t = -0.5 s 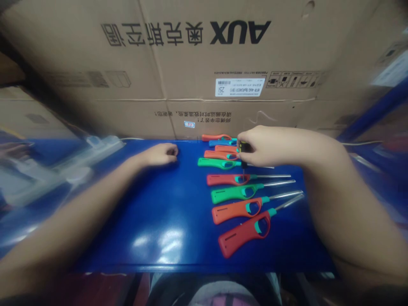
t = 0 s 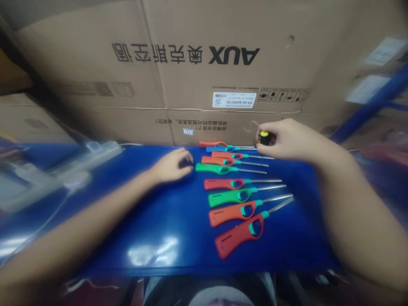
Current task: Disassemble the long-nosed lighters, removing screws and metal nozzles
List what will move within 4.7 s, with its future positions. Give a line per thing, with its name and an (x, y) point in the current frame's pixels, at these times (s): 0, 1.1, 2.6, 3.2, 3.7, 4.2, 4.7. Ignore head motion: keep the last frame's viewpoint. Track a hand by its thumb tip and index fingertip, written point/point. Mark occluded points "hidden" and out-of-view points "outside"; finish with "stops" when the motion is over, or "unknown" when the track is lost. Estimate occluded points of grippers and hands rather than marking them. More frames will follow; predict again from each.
black and yellow screwdriver: (266, 139) (285, 171) stops
bunch of four red, green and orange lighters: (238, 207) (242, 206) (245, 161) (257, 144) (250, 137) (228, 145) (229, 149)
green long-nosed lighter: (222, 169) (224, 169) (228, 169) (225, 174) (223, 190) (223, 202) (226, 208)
orange long-nosed lighter: (226, 162) (226, 162) hidden (230, 164) (227, 178) (226, 189) (226, 192)
orange long-nosed lighter: (234, 156) (234, 156) hidden hidden (240, 167) (243, 176) (243, 178)
blue long-nosed lighter: (228, 149) (228, 149) hidden hidden (233, 160) (238, 165) (236, 168)
red-orange long-nosed lighter: (221, 144) (221, 144) hidden hidden (221, 155) (227, 159) (225, 161)
left hand: (190, 168)/(191, 164) (204, 172)/(210, 169) (214, 161)/(216, 155) (230, 158)/(225, 147) (227, 173)/(226, 154) (230, 183)/(227, 161) (230, 185)/(225, 162)
right hand: (261, 147)/(263, 146) (280, 224)/(243, 177) (282, 173)/(273, 172) (286, 162)/(278, 156) (277, 156)/(271, 153) (248, 151)/(243, 149) (258, 154)/(256, 147)

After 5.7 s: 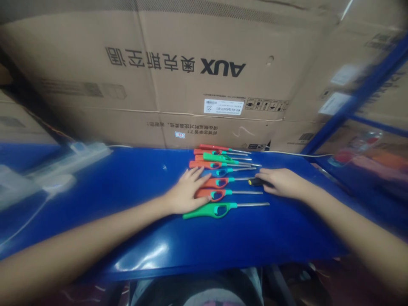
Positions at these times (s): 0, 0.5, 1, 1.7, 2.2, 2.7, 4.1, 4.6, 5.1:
black and yellow screwdriver: (258, 182) (254, 177) (236, 164) (202, 161) (212, 149) (212, 146) (207, 154) (194, 137) (189, 147)
bunch of four red, green and orange lighters: (221, 156) (221, 156) (220, 158) (212, 156) (215, 157) (214, 155) (213, 159) (202, 163) (202, 163)
green long-nosed lighter: (218, 209) (219, 209) (223, 221) stops
orange long-nosed lighter: (216, 195) (217, 196) (221, 204) stops
orange long-nosed lighter: (221, 183) (218, 182) (222, 191) stops
red-orange long-nosed lighter: (215, 165) (215, 165) (220, 172) (216, 172) stops
left hand: (211, 198)/(211, 175) (210, 189)/(208, 168) (213, 198)/(210, 175) (213, 197)/(209, 175) (212, 198)/(209, 175) (213, 198)/(210, 177) (212, 199)/(210, 177) (194, 172)/(194, 167) (196, 177)/(197, 172)
right hand: (264, 184)/(258, 182) (262, 183)/(260, 180) (239, 167)/(239, 169) (218, 166)/(218, 162) (222, 154)/(218, 146) (223, 149)/(221, 147) (220, 157)/(214, 155) (196, 134)/(203, 142) (190, 147)/(191, 140)

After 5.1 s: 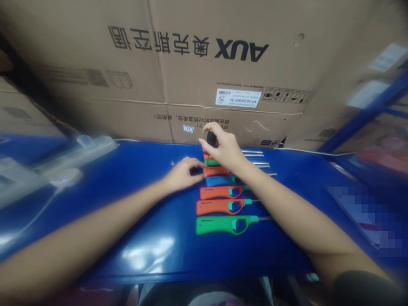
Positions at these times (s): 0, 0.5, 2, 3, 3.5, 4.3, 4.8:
right hand: (201, 142)/(203, 135) (208, 139)/(204, 137) (206, 147)/(206, 138) (210, 142)/(205, 133) (207, 143)/(205, 137) stops

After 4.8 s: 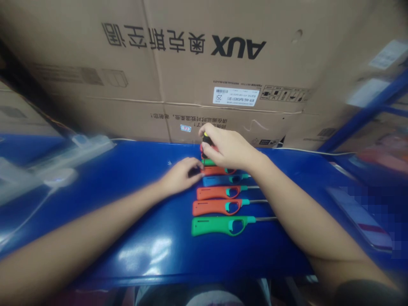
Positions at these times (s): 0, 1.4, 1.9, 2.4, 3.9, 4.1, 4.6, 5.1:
black and yellow screwdriver: (206, 144) (210, 145) (213, 143) (226, 135) (235, 143) (234, 143) (221, 145) (214, 148)
left hand: (203, 174)/(203, 172) (205, 174)/(203, 170) (208, 171)/(204, 172) (202, 169)/(204, 172) (176, 157)/(171, 162) (174, 158)/(169, 163) (193, 175)/(193, 176) (200, 181)/(204, 173)
right hand: (203, 145)/(201, 139) (208, 142)/(204, 137) (208, 142)/(208, 137) (223, 136)/(222, 135) (233, 145)/(238, 146) (232, 145)/(239, 146) (219, 146)/(218, 150) (212, 147)/(213, 149)

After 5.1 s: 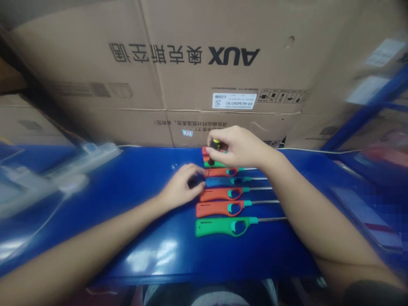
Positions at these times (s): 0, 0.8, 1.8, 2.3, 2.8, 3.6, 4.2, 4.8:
black and yellow screwdriver: (214, 151) (212, 155) (210, 157) stops
right hand: (212, 151)/(213, 152) (209, 156)/(212, 157) (207, 155)/(202, 151) (209, 155)/(205, 150) (204, 155)/(199, 148) (206, 154)/(203, 153) (202, 156)/(198, 148) (203, 156)/(206, 150)

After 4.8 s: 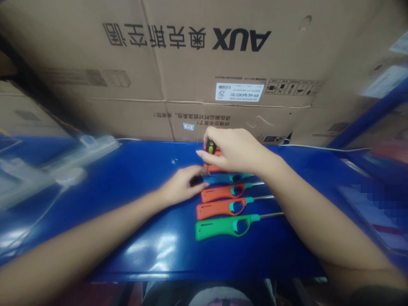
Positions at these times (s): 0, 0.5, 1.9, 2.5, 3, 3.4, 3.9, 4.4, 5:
black and yellow screwdriver: (210, 151) (209, 152) (210, 153) (208, 153) (208, 154) (210, 153) (226, 145) (228, 147) (229, 148)
left hand: (208, 184)/(209, 177) (207, 184)/(210, 175) (208, 184)/(207, 179) (208, 184)/(206, 179) (208, 184)/(206, 179) (208, 184)/(206, 180) (206, 178)/(207, 180) (208, 178)/(203, 181) (210, 174)/(202, 177)
right hand: (204, 151)/(207, 145) (206, 152)/(203, 145) (205, 154)/(204, 149) (206, 155)/(202, 145) (207, 154)/(201, 145) (204, 153)/(202, 145) (227, 145)/(225, 145) (226, 149)/(227, 150) (227, 149)/(228, 152)

